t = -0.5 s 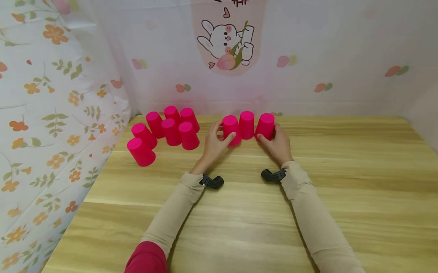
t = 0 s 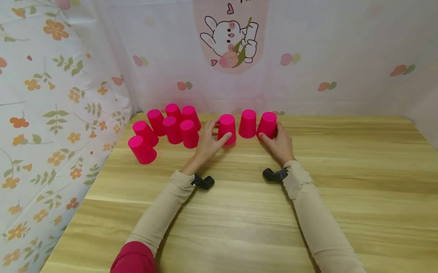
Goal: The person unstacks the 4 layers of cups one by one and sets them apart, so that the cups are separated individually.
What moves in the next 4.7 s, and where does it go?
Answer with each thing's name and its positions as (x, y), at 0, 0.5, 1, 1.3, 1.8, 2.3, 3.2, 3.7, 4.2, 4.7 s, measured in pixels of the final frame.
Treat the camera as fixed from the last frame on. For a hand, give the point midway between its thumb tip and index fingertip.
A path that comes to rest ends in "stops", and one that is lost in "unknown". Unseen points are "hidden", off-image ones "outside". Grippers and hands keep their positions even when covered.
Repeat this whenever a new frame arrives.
pink plastic cup: (227, 129) (220, 135) (221, 139) (222, 138) (215, 136) (214, 136) (210, 138) (208, 136) (208, 135) (207, 132)
left hand: (229, 127) (222, 132) (222, 137) (223, 136) (217, 134) (216, 134) (210, 140) (206, 139) (207, 145) (213, 149)

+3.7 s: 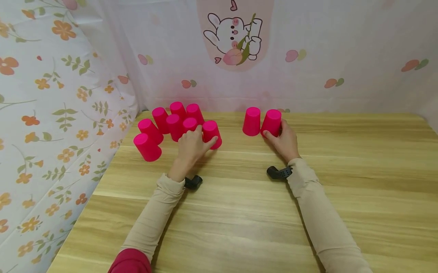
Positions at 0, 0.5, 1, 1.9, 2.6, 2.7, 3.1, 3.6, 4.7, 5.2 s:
left hand: (210, 137) (210, 143) (217, 147) (226, 137) (227, 135) (228, 135) (237, 131) (247, 121) (256, 116) (256, 117)

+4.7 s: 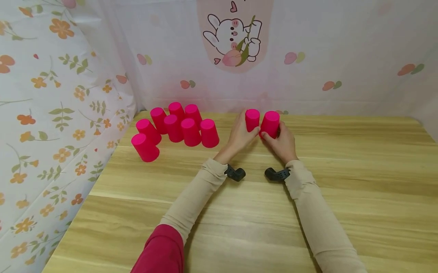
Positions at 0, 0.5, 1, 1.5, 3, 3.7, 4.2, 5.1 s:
pink plastic cup: (253, 122) (253, 125) (259, 130) (255, 137) (208, 156) (206, 153) stops
left hand: (255, 117) (255, 119) (263, 127) (260, 134) (211, 150) stops

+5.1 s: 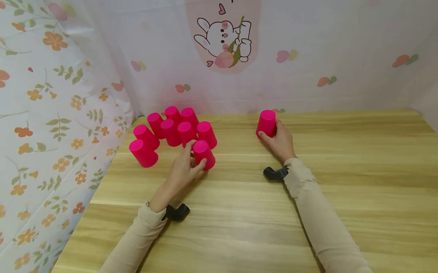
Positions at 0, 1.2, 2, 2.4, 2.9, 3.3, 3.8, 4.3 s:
pink plastic cup: (266, 124) (252, 115) (226, 134) (222, 142) (221, 145) (220, 147) (221, 146) (217, 142)
right hand: (268, 126) (253, 117) (227, 136) (223, 141) (222, 145) (222, 147) (224, 149) (226, 143)

